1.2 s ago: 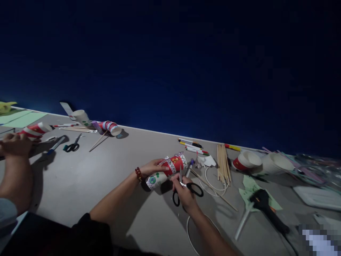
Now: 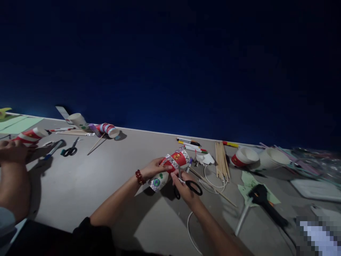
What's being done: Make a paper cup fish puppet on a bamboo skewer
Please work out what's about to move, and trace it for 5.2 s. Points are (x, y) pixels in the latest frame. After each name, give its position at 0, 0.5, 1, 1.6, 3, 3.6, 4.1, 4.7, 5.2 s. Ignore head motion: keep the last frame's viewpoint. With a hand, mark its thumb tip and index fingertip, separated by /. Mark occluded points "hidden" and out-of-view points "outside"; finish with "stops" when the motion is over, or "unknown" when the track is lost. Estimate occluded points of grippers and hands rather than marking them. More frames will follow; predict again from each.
red and white paper cup fish: (170, 169) (168, 168) (168, 170) (171, 168) (162, 161) stops
black-handled scissors: (184, 183) (186, 184) (185, 190) (188, 184) (170, 189) stops
bamboo skewer: (213, 188) (213, 188) (213, 188) (213, 188) (212, 182) (189, 192) (190, 194) (190, 196) (189, 198)
left hand: (172, 167)/(173, 164) (171, 165)/(172, 162) (171, 167)/(172, 166) (172, 167)/(172, 162) (162, 156)/(165, 159) (165, 159)/(167, 159) (167, 162)/(167, 158) (166, 164)/(165, 158) (166, 164)/(165, 158)
right hand: (173, 173)/(174, 181) (174, 175)/(174, 181) (173, 179)/(172, 183) (177, 173)/(176, 182) (205, 176)/(204, 179) (182, 185)/(175, 178) (182, 185)/(176, 180) (178, 184)/(173, 183) (176, 182)/(172, 183)

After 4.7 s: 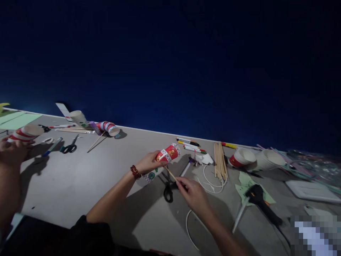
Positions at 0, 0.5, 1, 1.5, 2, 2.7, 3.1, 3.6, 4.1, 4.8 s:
bamboo skewer: (189, 194) (189, 196) (189, 197) (189, 198) (190, 201) (192, 202) (192, 201) (189, 201) stops

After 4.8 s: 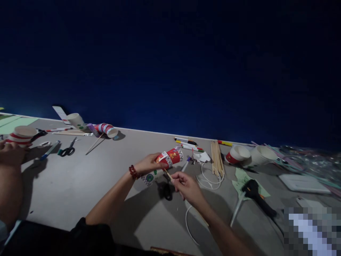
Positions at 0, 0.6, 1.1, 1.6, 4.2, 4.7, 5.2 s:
red and white paper cup fish: (164, 162) (164, 161) (175, 150) (174, 152) (148, 133) (148, 133) (151, 139)
bamboo skewer: (186, 197) (183, 196) (185, 187) (180, 188) (141, 151) (141, 151) (144, 162)
left hand: (168, 165)/(168, 160) (164, 157)/(167, 155) (139, 139)/(142, 142) (183, 191)/(181, 189) (143, 152)/(141, 153) (143, 152)/(141, 153) (146, 162)/(145, 165)
right hand: (172, 179)/(170, 179) (172, 181)/(169, 178) (180, 170)/(179, 167) (179, 172)/(177, 170) unknown

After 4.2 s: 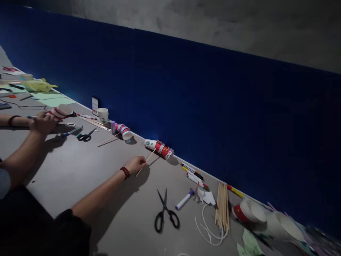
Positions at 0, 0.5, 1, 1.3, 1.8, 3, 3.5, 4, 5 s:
red and white paper cup fish: (159, 148) (159, 148) (160, 155) (164, 166) (160, 175) (173, 184) (174, 187) (175, 187) (175, 191)
bamboo skewer: (145, 163) (146, 163) (146, 176) (148, 194) (142, 207) (164, 230) (165, 234) (170, 236) (176, 245)
left hand: (147, 164)/(145, 164) (147, 164)/(145, 165) (148, 176)/(146, 179) (151, 195)/(148, 198) (143, 207)/(142, 210) (173, 193)/(174, 179) (177, 196)/(175, 182) (181, 197)/(178, 184) (180, 194)/(183, 187)

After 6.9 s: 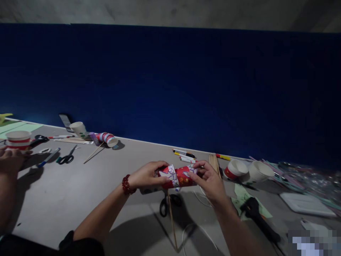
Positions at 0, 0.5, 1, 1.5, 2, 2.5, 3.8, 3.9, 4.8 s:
red and white paper cup fish: (169, 178) (169, 178) (169, 177) (169, 176) (170, 173) (168, 171) (174, 175) (174, 175) (165, 169)
bamboo skewer: (173, 220) (172, 220) (173, 222) (173, 220) (175, 215) (176, 211) (184, 213) (184, 212) (176, 214)
left hand: (169, 181)/(172, 169) (168, 179)/(171, 168) (168, 178)/(171, 167) (168, 177)/(170, 165) (168, 180)/(169, 161) (166, 181)/(170, 164) (174, 187)/(174, 167) (174, 187)/(174, 168) (165, 175)/(164, 161)
right hand: (189, 172)/(194, 167) (187, 172)/(189, 160) (190, 170)/(190, 156) (188, 177)/(193, 155) (188, 175)/(193, 155) (193, 180)/(196, 170) (177, 185)/(180, 179) (176, 184)/(180, 177) (179, 203)/(179, 197)

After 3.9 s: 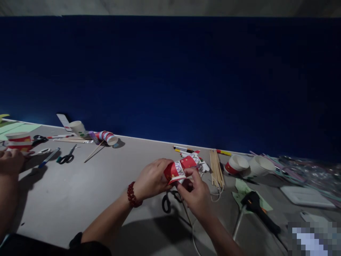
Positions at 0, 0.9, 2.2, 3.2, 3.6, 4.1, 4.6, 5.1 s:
red and white paper cup fish: (175, 172) (166, 166) (154, 144) (147, 144) (146, 157) stops
black-handled scissors: (169, 198) (169, 198) (169, 198) (169, 198) (169, 198) (169, 198) (178, 195) (207, 197)
bamboo skewer: (186, 212) (178, 212) (146, 172) (141, 167) (137, 185) (143, 187) stops
white marker with purple cap: (184, 178) (184, 178) (184, 178) (184, 178) (184, 178) (184, 178) (184, 178) (194, 173)
left hand: (175, 184)/(175, 165) (166, 172)/(165, 159) (150, 161)/(147, 165) (144, 157)/(142, 161) (141, 173)/(138, 178) (150, 189)/(151, 187) (172, 211)/(181, 200) (203, 212)/(208, 197)
right hand: (178, 182)/(181, 174) (181, 200)/(180, 194) (148, 178)/(149, 175) (179, 204)/(176, 203) (180, 208)/(177, 208) (194, 223)/(189, 217) (218, 225)/(205, 215) (223, 214)/(216, 205)

